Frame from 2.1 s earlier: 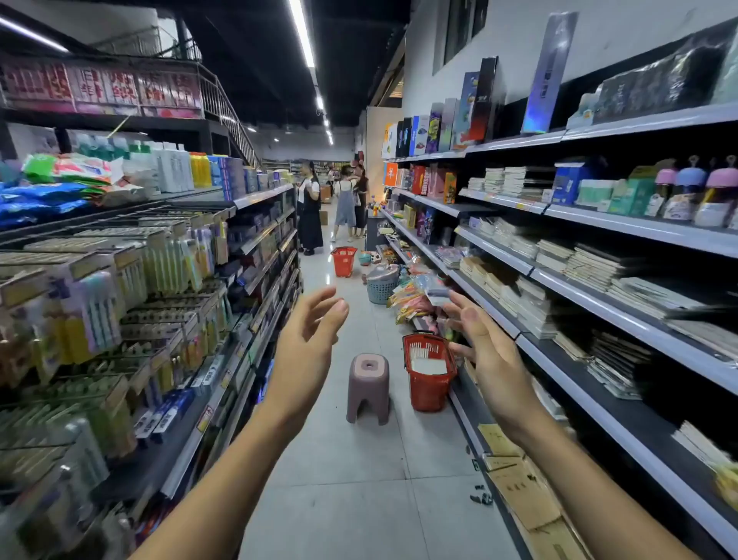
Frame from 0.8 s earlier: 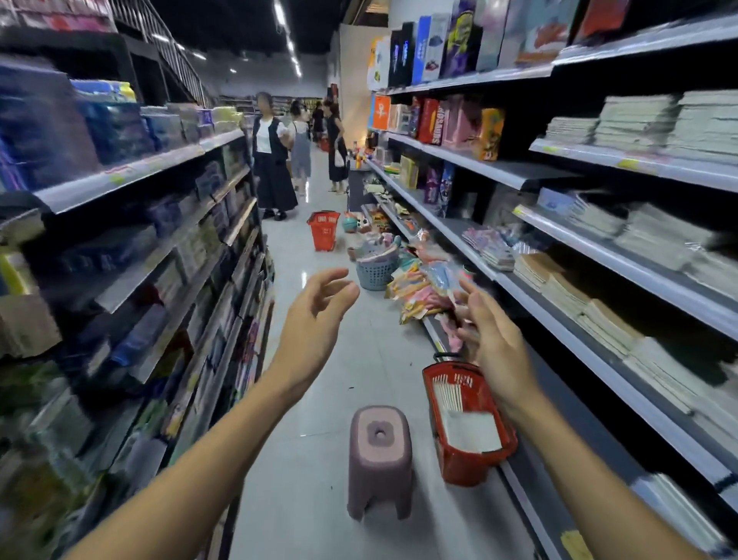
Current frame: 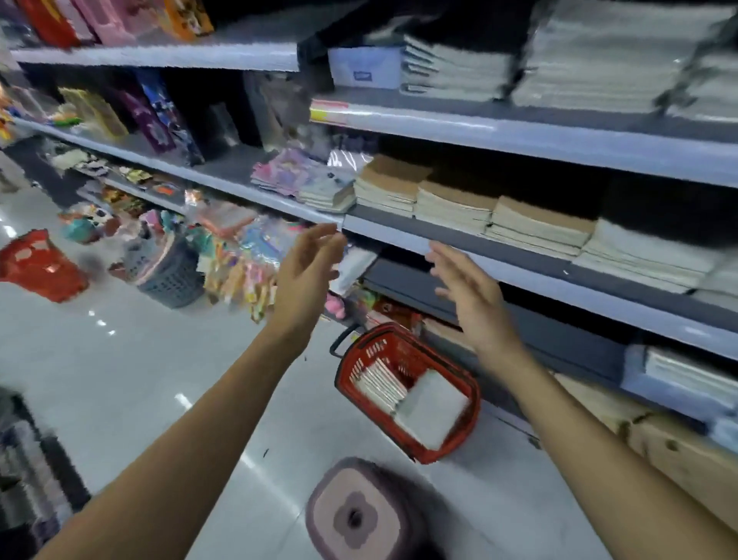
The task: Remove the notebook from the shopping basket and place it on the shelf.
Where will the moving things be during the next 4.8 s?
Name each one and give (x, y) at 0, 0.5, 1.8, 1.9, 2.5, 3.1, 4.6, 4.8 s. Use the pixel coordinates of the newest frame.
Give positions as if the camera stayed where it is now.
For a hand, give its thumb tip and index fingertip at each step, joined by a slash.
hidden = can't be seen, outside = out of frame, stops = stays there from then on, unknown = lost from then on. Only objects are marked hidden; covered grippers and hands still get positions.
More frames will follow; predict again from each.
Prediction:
white spiral notebook: (434, 408) (434, 408) (440, 405) (439, 406) (439, 396) (465, 362) (554, 317) (554, 317)
left hand: (344, 238)/(346, 228) (421, 287)/(425, 285) (414, 399)/(415, 393) (415, 401)/(419, 394) (413, 392)/(415, 390) (428, 355)/(438, 353) (511, 324)/(512, 316) (490, 328)/(491, 325)
right hand: (438, 252)/(427, 238) (451, 331)/(454, 323) (436, 416)/(441, 420) (437, 417)/(440, 420) (440, 411)/(441, 404) (460, 383)/(465, 374) (557, 351)/(562, 348) (518, 360)/(518, 358)

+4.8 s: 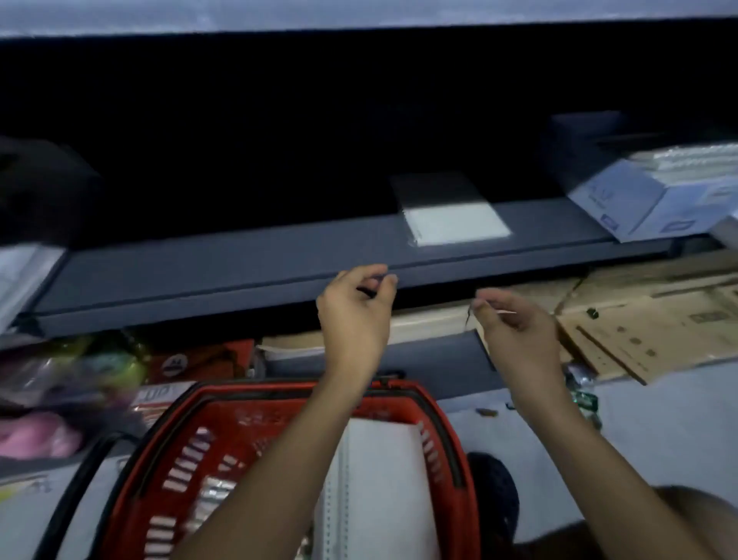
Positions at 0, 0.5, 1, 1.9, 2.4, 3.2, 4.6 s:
white spiral notebook: (386, 491) (371, 534) (353, 546) (450, 344) (450, 231) (440, 214) (434, 207)
white spiral notebook: hidden hidden hidden (354, 530) (354, 530) hidden (358, 553)
left hand: (389, 274)/(385, 269) (331, 515)/(335, 512) (314, 509)/(332, 506) (398, 403)/(392, 337) (421, 252)/(412, 236) (421, 243)/(414, 227) (323, 524)/(323, 503)
right hand: (479, 300)/(475, 296) (388, 532)/(397, 531) (391, 536)/(393, 532) (518, 386)/(505, 352) (495, 246)/(492, 243) (490, 238)/(489, 227) (382, 540)/(387, 538)

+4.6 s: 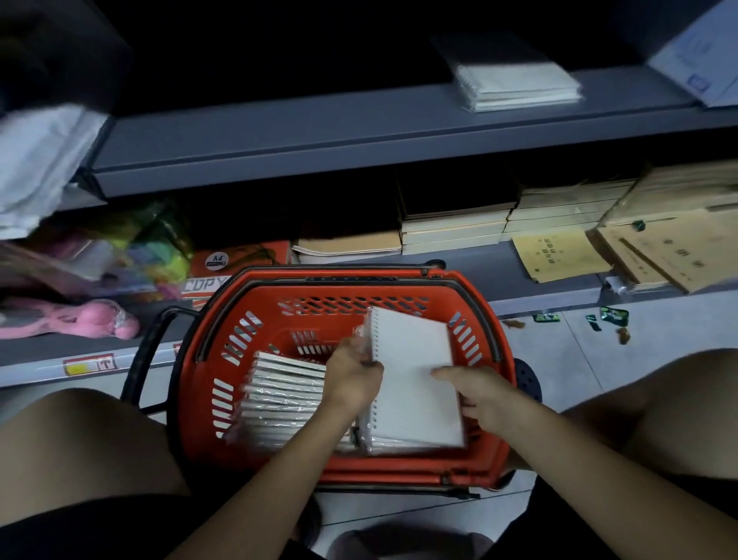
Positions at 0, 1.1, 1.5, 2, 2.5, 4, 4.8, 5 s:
white spiral notebook: (413, 376) (538, 73) (529, 34) (514, 27) (508, 41) (508, 41) hidden hidden
white spiral notebook: hidden (430, 285) (430, 285) (430, 285) (430, 285) (465, 199) (519, 59) (523, 50)
left hand: (374, 365)/(373, 350) (482, 161)/(450, 102) (493, 101)/(470, 67) (488, 69)/(475, 48) (441, 140)/(437, 122) (409, 258)/(403, 210) (494, 98)/(468, 69) (483, 91)/(479, 71)
right hand: (430, 376)/(435, 375) (590, 151)/(588, 114) (581, 87)/(593, 84) (570, 64)/(579, 63) (517, 158)/(516, 157) (533, 254)/(535, 208) (589, 86)/(600, 87) (598, 98)/(605, 90)

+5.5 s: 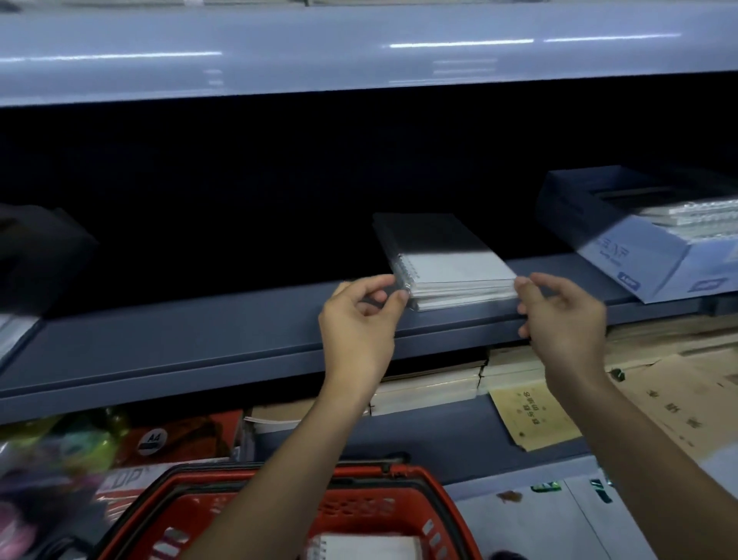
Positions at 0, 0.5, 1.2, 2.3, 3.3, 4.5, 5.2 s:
white spiral notebook: (369, 548) (369, 548) outside (436, 436) (441, 255) (430, 262) (430, 262)
left hand: (403, 289)/(396, 278) (325, 542)/(327, 529) outside (374, 507)/(349, 398) (421, 287)/(401, 270) outside outside
right hand: (522, 274)/(522, 272) outside outside (525, 520)/(518, 436) (515, 292)/(516, 286) outside outside

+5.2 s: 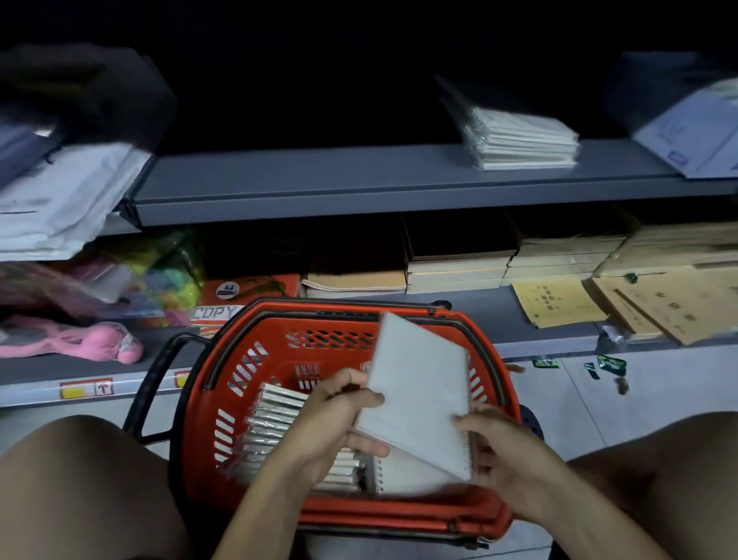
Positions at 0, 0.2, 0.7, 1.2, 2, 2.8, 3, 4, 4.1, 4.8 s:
white spiral notebook: (420, 395) (442, 337) (500, 220) (522, 123) (515, 86) (512, 94) stops
white spiral notebook: (413, 475) (413, 475) (413, 475) (413, 475) (413, 475) (413, 475) (418, 415) (434, 383) (454, 358) (564, 182)
left hand: (382, 401)/(383, 395) (383, 354)/(397, 337) (443, 249)/(450, 215) (491, 121)/(506, 109) (499, 102)/(495, 94) (406, 286)/(405, 285) (397, 408)/(391, 398) (382, 382)/(390, 366) (387, 359)/(397, 329) (466, 213)/(460, 188)
right hand: (448, 424)/(439, 410) (490, 390)/(486, 329) (572, 272)/(573, 232) (589, 152)/(582, 144) (572, 115)/(577, 116) (452, 329)/(447, 331) (445, 410)/(441, 409) (477, 397)/(459, 384) (499, 374)/(476, 360) (613, 253)/(608, 237)

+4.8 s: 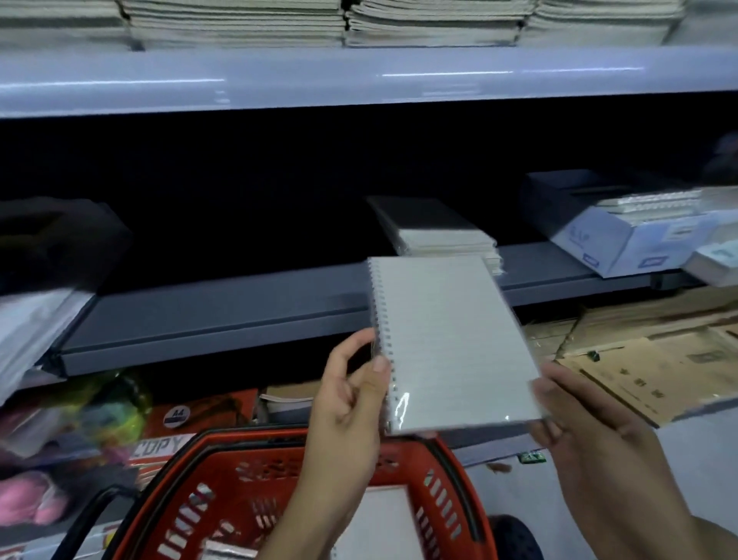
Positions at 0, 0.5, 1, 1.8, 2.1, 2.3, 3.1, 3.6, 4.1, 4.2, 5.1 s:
white spiral notebook: (453, 343) (439, 244) (434, 222) (434, 215) (434, 215) (434, 215) (434, 215) (434, 215) (434, 215) hidden hidden
white spiral notebook: (378, 525) (378, 525) (378, 525) (378, 525) (378, 525) outside outside (451, 427) (460, 307) (463, 283) (436, 215)
left hand: (384, 359)/(380, 330) (404, 243)/(385, 238) (413, 243)/(401, 231) (406, 248)/(397, 232) (366, 370)/(364, 361) (354, 552)/(348, 536) (330, 559)/(331, 532) (404, 497)/(383, 402) (418, 354)/(402, 307) (423, 326)/(406, 286) (426, 231)/(409, 218)
right hand: (529, 386)/(523, 368) (506, 249)/(502, 250) (484, 241)/(492, 239) (474, 250)/(479, 239) (444, 369)/(434, 384) (401, 517)/(404, 534) outside (518, 444)/(508, 412) (528, 355)/(530, 336) (528, 332)/(524, 313) (494, 237)/(498, 230)

